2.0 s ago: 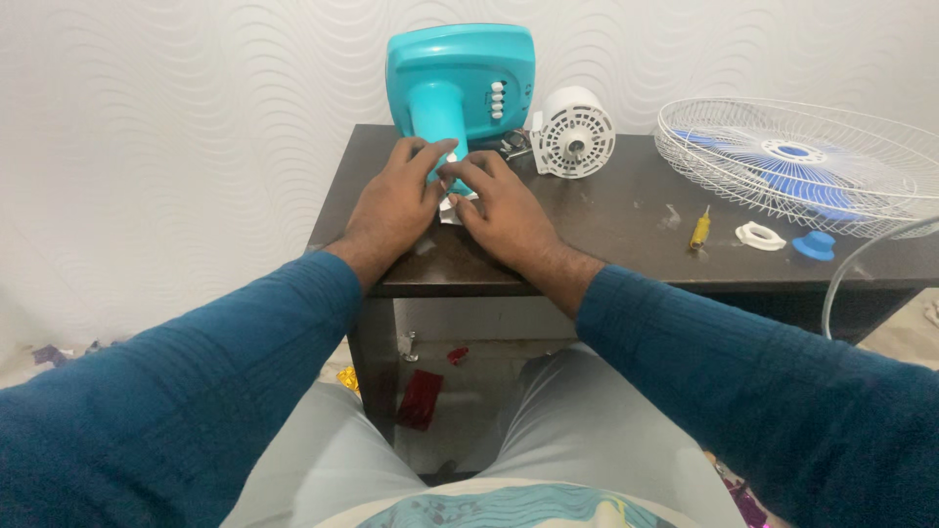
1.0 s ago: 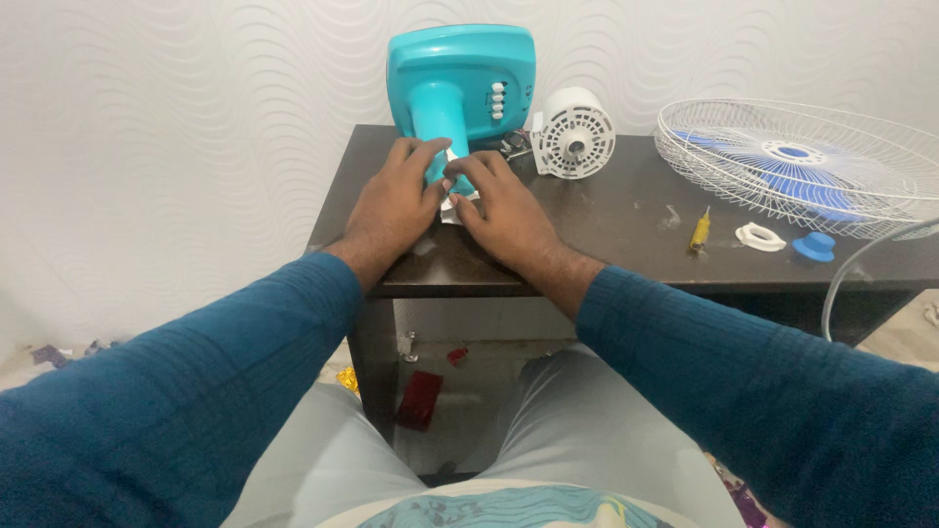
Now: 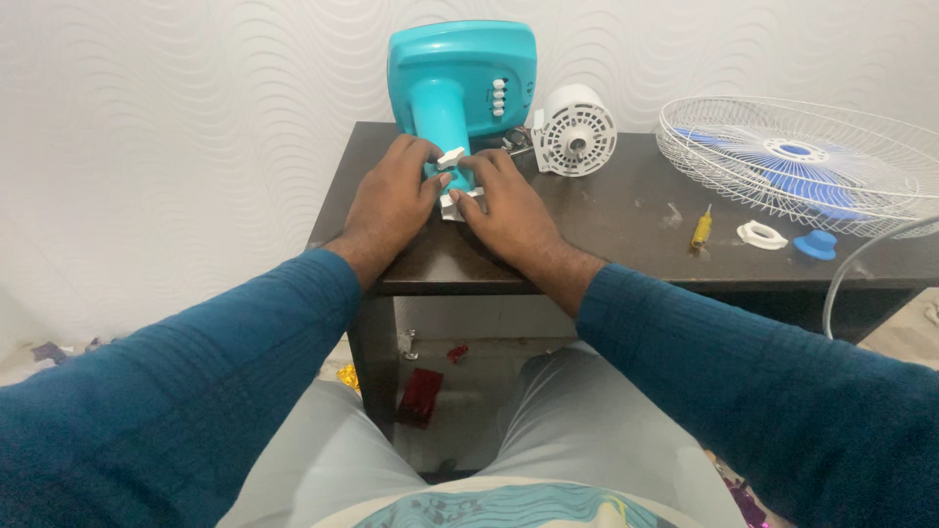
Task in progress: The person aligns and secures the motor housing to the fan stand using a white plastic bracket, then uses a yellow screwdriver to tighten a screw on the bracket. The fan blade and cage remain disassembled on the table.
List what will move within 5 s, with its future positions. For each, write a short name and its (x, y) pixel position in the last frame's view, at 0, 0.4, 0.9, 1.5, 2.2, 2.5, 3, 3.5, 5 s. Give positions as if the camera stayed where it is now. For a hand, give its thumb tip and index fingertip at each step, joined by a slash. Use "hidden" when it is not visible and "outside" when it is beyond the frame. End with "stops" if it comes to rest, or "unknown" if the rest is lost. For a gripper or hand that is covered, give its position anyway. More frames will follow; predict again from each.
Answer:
left hand: (445, 174)/(436, 158) (443, 174)/(433, 156) (448, 174)/(437, 145) (447, 174)/(442, 127) (443, 163)/(425, 152) (437, 159)/(423, 147) (439, 171)/(451, 139) (447, 170)/(442, 139) (445, 158)/(438, 145)
right hand: (455, 196)/(464, 161) (455, 196)/(462, 158) (453, 198)/(463, 155) (454, 197)/(461, 151) (447, 198)/(464, 156) (443, 202)/(466, 183) (444, 204)/(462, 175) (443, 206)/(452, 158) (439, 205)/(457, 158)

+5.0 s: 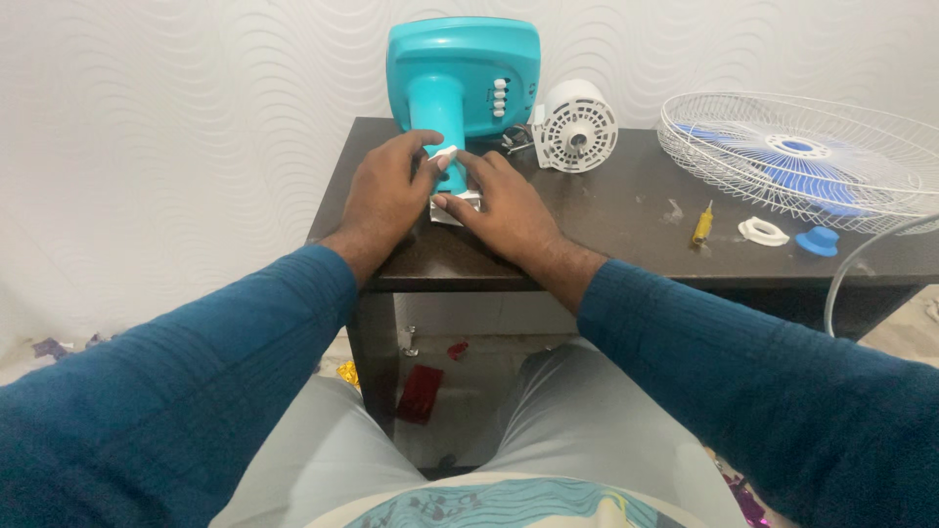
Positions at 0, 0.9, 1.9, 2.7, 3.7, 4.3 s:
left hand: (444, 155)/(437, 141) (446, 155)/(424, 159) (450, 160)/(438, 142) (442, 158)/(434, 143) (446, 157)/(448, 133) (444, 150)/(428, 145)

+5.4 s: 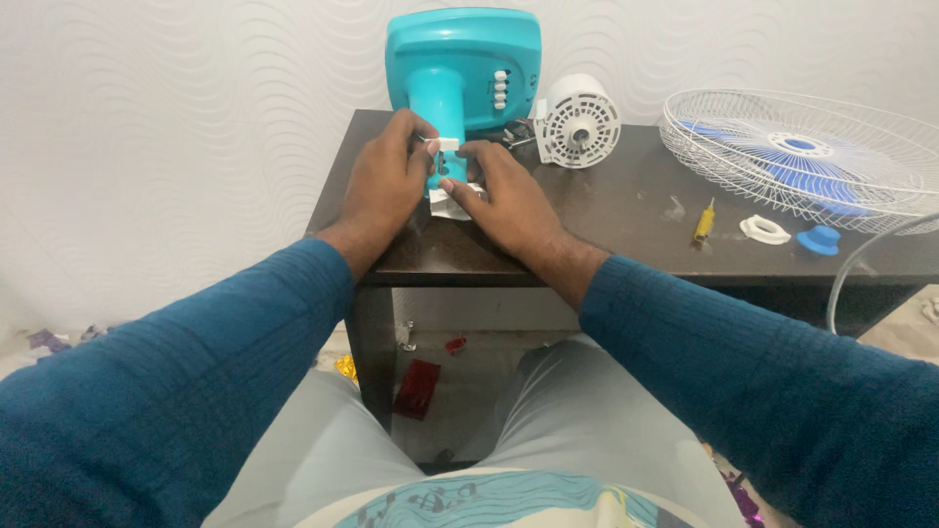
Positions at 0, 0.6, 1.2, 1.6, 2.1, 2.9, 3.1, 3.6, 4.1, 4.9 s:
white wing knob screw: (445, 144) (457, 151) (519, 148) (596, 177) (612, 177) (661, 176) (667, 176) (683, 178) stops
left hand: (433, 142)/(427, 140) (444, 152)/(450, 136) (446, 164)/(439, 146) (448, 164)/(439, 144) (449, 166)/(440, 148) (451, 167)/(442, 149) (449, 167)/(440, 148) (452, 167)/(445, 144) (440, 146)/(415, 121) (429, 142)/(412, 180)
right hand: (445, 185)/(461, 152) (465, 167)/(470, 158) (526, 159)/(528, 158) (605, 178)/(609, 165) (601, 190)/(623, 172) (591, 179)/(630, 174) (590, 182)/(628, 175) (598, 179)/(637, 179) (614, 199)/(607, 188) (676, 220)/(712, 187)

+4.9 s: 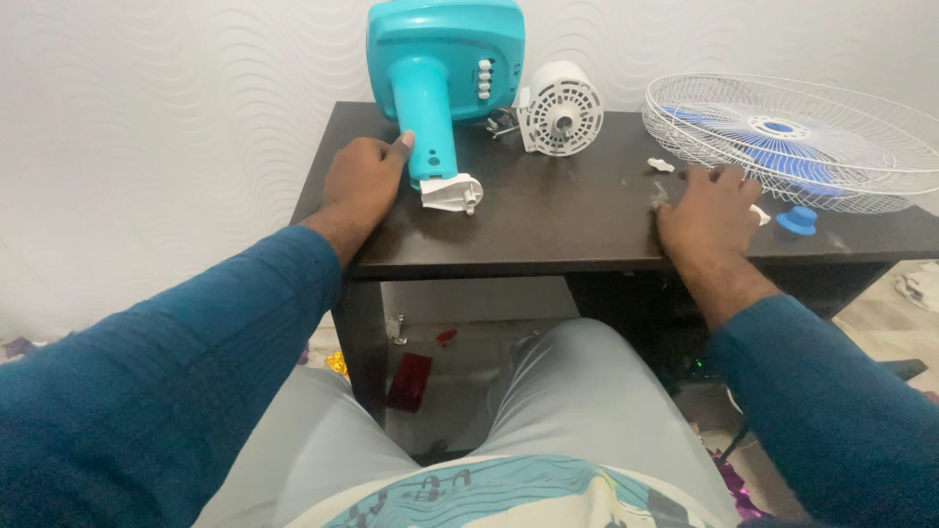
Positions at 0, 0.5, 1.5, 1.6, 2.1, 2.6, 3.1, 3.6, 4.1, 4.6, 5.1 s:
teal fan stand: (431, 76) (429, 76) (431, 58) (429, 54) (435, 55) (444, 57) (443, 58) (448, 59) (458, 61) (453, 56) (463, 59)
yellow screwdriver: (685, 203) (684, 201) (513, 161) (506, 165) (499, 163) (478, 148) (469, 158) stops
left hand: (411, 137)/(396, 176) (457, 171)/(412, 183) (385, 143)/(367, 122) (396, 145)/(370, 114) (415, 155)/(382, 102) (426, 159)/(402, 108) (437, 169)/(411, 125) (443, 174)/(393, 134) (442, 174)/(402, 137) (433, 164)/(400, 130) (426, 167)/(402, 133)
right hand: (656, 208)/(690, 175) (674, 214)/(703, 212) (536, 164)/(525, 163) (529, 168)/(520, 166) (518, 170)/(511, 159) (504, 141)/(500, 153) (489, 154)/(482, 157) (489, 148)/(482, 184) (483, 164)/(487, 170) (487, 151)/(482, 182) (480, 162)/(485, 171)

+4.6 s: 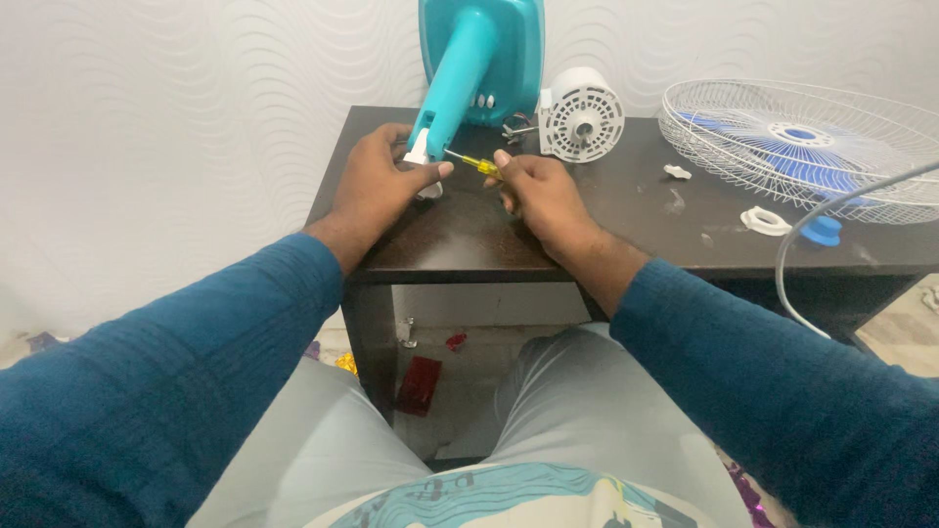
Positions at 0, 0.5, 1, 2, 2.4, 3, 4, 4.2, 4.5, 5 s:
right hand: (500, 156)/(494, 187) (494, 167)/(498, 176) (492, 172)/(502, 165) (489, 168)/(502, 166) (488, 171)/(501, 167) (488, 175)/(500, 167) (491, 166)/(497, 178) stops

